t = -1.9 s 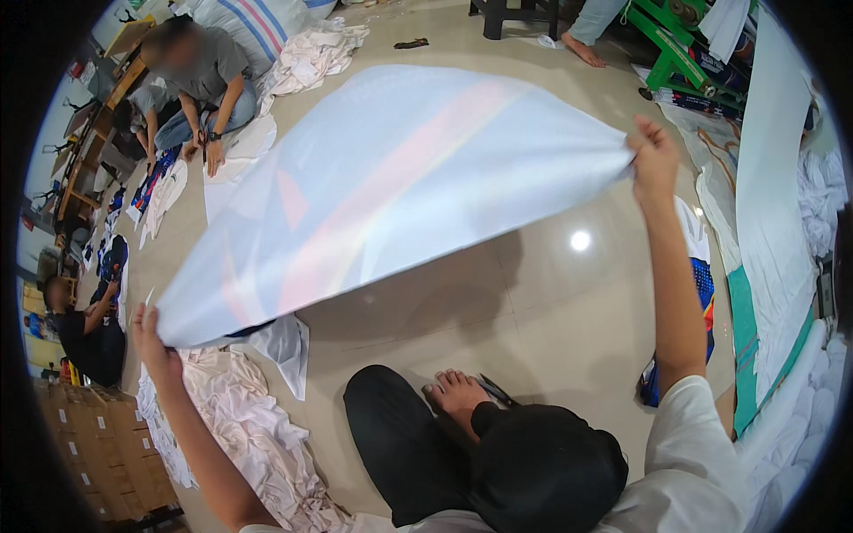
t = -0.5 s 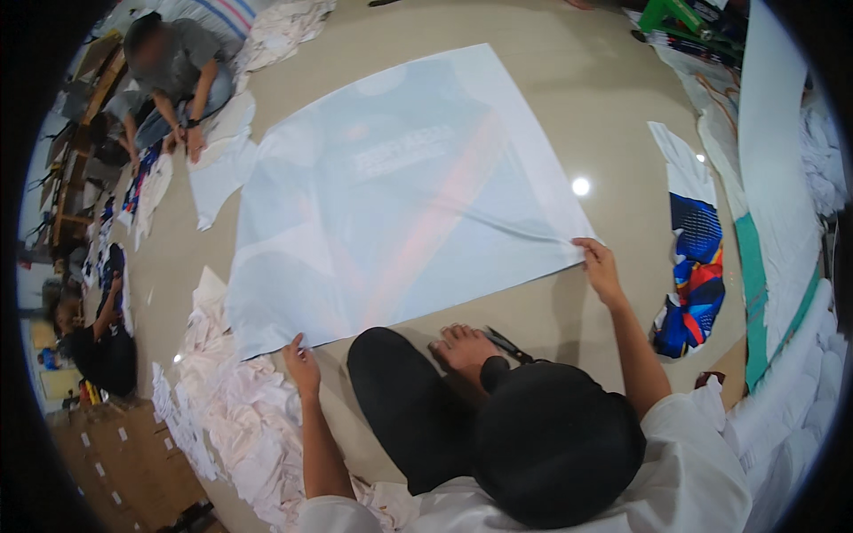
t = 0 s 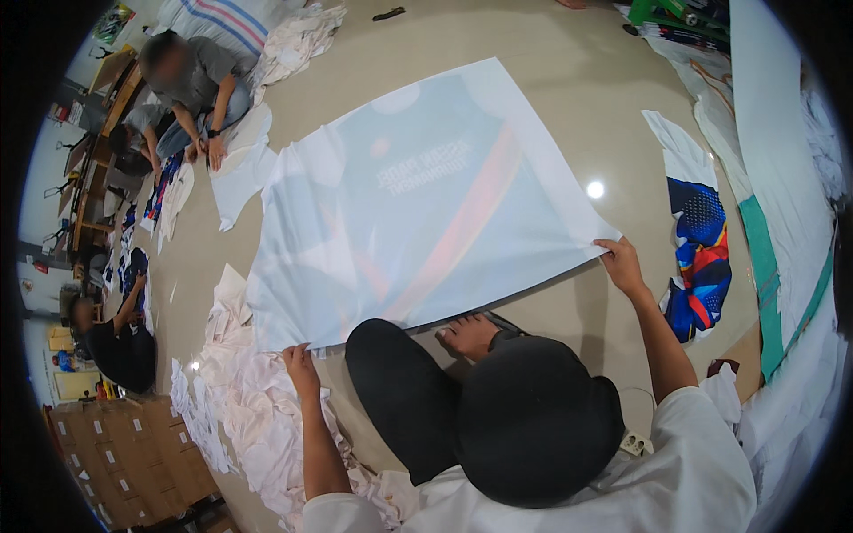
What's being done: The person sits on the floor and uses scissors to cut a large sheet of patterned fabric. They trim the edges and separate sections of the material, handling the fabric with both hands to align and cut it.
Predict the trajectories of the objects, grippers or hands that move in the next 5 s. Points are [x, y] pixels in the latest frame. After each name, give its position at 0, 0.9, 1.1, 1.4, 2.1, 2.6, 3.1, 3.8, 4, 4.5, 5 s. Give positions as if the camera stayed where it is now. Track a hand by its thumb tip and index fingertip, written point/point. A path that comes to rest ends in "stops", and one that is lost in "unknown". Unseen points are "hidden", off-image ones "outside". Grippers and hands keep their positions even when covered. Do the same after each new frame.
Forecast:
large printed jersey fabric sheet: [413, 213] [427, 204] [432, 202] [429, 202] [432, 196] stops
black tailor scissors: [507, 325] [507, 325] [507, 325] [507, 325] [507, 325] [507, 325] [507, 325] [524, 332] [554, 329] [592, 322] [600, 318]
left hand: [305, 352]/[306, 343] [283, 255]/[283, 258] [291, 252]/[289, 255] [290, 250]/[289, 252] [373, 306]/[369, 295] [364, 303]/[362, 297] [369, 305]/[366, 300] [377, 282]/[357, 260] [410, 236]/[391, 215] [536, 225]/[520, 198] [543, 239]/[528, 209]
right hand: [604, 254]/[596, 241] [554, 171]/[561, 172] [558, 172]/[564, 172] [557, 172]/[565, 172] [577, 199]/[591, 187] [580, 199]/[592, 189] [579, 200]/[590, 190] [527, 366]/[520, 345] [547, 359]/[548, 344] [581, 358]/[587, 346] [592, 357]/[599, 357]

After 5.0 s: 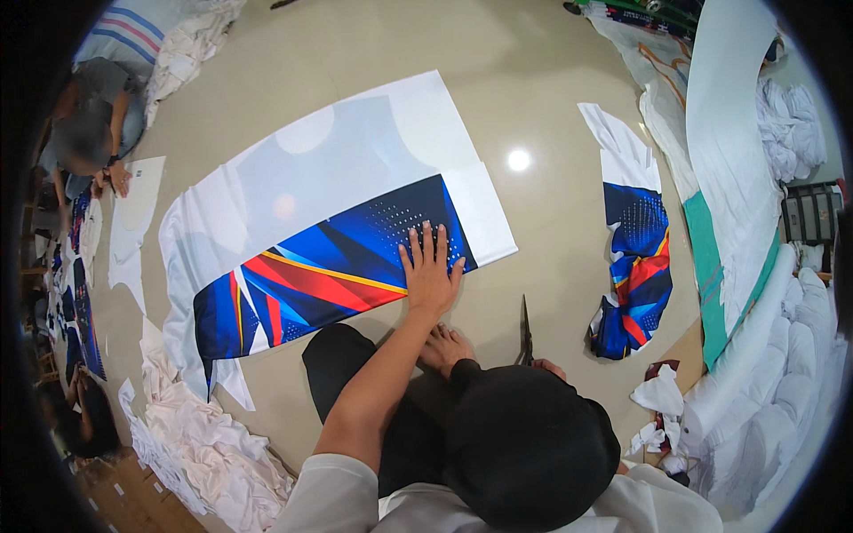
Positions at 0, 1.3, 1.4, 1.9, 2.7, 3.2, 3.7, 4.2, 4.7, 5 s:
black tailor scissors: [526, 341] [495, 301] [495, 301] [493, 300] [492, 300] [493, 303] [489, 293] [487, 289] [488, 287] [485, 280]
right hand: [522, 372]/[529, 370] [490, 323]/[501, 336] [490, 323]/[501, 336] [488, 323]/[502, 335] [489, 325]/[503, 338] [489, 329]/[504, 339] [485, 315]/[498, 327] [483, 312]/[496, 324] [485, 314]/[499, 325] [482, 306]/[495, 318]

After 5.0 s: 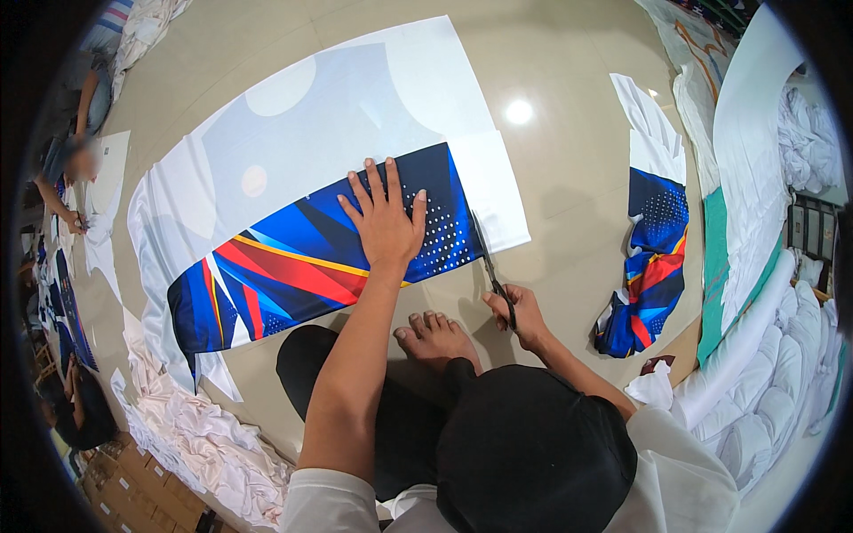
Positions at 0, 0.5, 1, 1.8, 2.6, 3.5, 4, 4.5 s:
black tailor scissors: [490, 269] [487, 262] [486, 253] [483, 248] [481, 238] [478, 224] [471, 209] [470, 201]
right hand: [484, 295]/[497, 308] [481, 287]/[494, 301] [479, 278]/[491, 291] [476, 273]/[488, 286] [471, 258]/[485, 272] [467, 243]/[482, 258] [461, 228]/[477, 243] [460, 218]/[476, 235]

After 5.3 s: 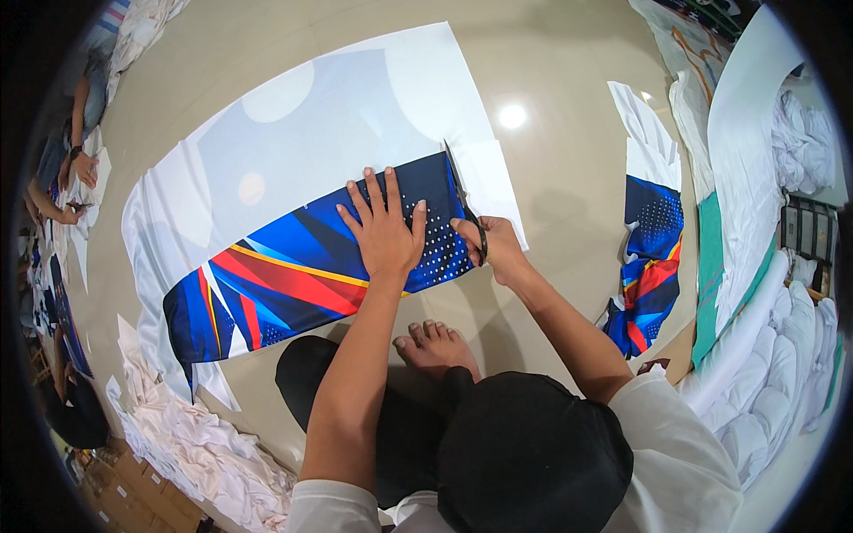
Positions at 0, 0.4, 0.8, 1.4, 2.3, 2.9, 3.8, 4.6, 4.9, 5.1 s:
black tailor scissors: [464, 203] [465, 202] [500, 180] [498, 155] [494, 157] [493, 163] [477, 160] [470, 168] stops
right hand: [453, 222]/[470, 238] [455, 221]/[471, 237] [507, 201]/[522, 209] [516, 176]/[529, 177] [513, 180]/[527, 178] [509, 186]/[527, 186] [488, 183]/[505, 187] [479, 194]/[494, 200] stops

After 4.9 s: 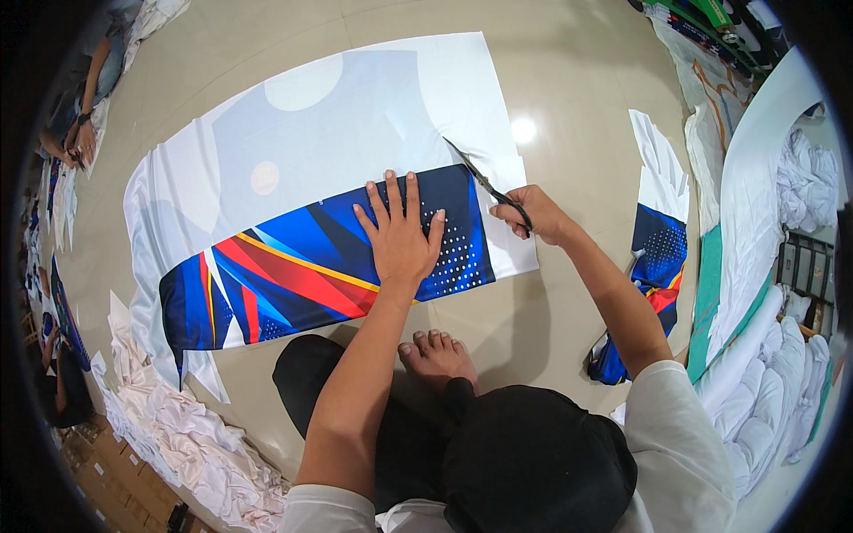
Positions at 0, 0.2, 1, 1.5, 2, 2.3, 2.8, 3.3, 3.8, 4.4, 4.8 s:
black tailor scissors: [486, 184] [487, 183] [469, 172] [467, 173] [459, 165] [457, 164] [449, 158] [446, 152] [444, 154] [438, 143] [436, 144]
right hand: [492, 212]/[507, 220] [490, 211]/[506, 219] [470, 197]/[488, 209] [467, 201]/[485, 211] [456, 187]/[474, 200] [452, 186]/[469, 201] [442, 179]/[456, 194] [437, 174]/[451, 188] [433, 174]/[446, 188] [427, 162]/[441, 179] [423, 164]/[436, 180]

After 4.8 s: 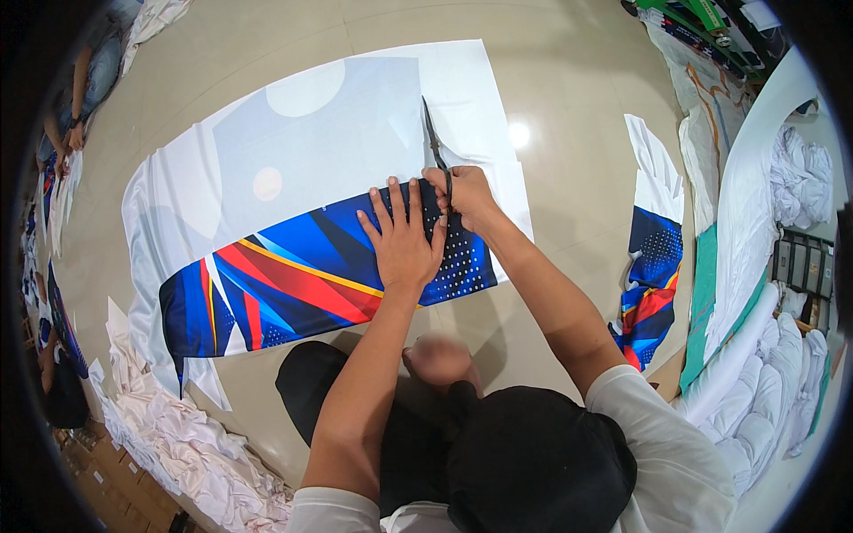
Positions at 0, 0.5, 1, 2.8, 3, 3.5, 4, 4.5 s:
black tailor scissors: [437, 151] [431, 137] [430, 139] [423, 106] [422, 104] [424, 93] [427, 79] [517, 132]
right hand: [424, 171]/[437, 186] [418, 153]/[427, 169] [413, 154]/[423, 171] [406, 115]/[415, 130] [405, 112]/[413, 127] [406, 100]/[416, 115] [406, 81]/[416, 93] [521, 165]/[533, 159]

